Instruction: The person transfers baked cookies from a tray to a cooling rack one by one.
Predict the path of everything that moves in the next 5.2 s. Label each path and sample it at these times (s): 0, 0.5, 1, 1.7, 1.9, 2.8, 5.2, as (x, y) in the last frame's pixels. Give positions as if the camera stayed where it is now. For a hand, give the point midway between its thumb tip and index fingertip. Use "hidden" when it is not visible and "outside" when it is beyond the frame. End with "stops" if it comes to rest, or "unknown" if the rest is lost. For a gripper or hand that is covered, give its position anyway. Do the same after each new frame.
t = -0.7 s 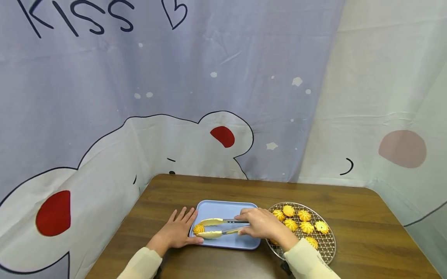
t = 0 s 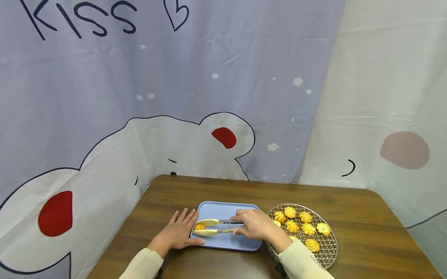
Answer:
metal tongs with pale yellow tips: (224, 226) (230, 226) (232, 226) (245, 222) (252, 224) (284, 230) hidden
golden swirl cookie: (200, 229) (206, 226) (209, 226) (220, 221) (227, 222) (256, 224) hidden
right hand: (229, 225) (235, 224) (237, 225) (250, 223) (258, 224) (290, 233) unknown

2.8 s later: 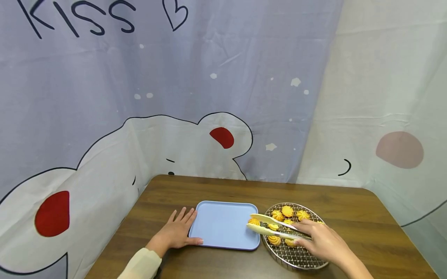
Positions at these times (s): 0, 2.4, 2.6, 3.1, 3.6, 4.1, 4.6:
metal tongs with pale yellow tips: (281, 229) hidden hidden hidden (360, 242) (360, 234) (361, 231)
golden swirl cookie: (254, 223) hidden (325, 250) stops

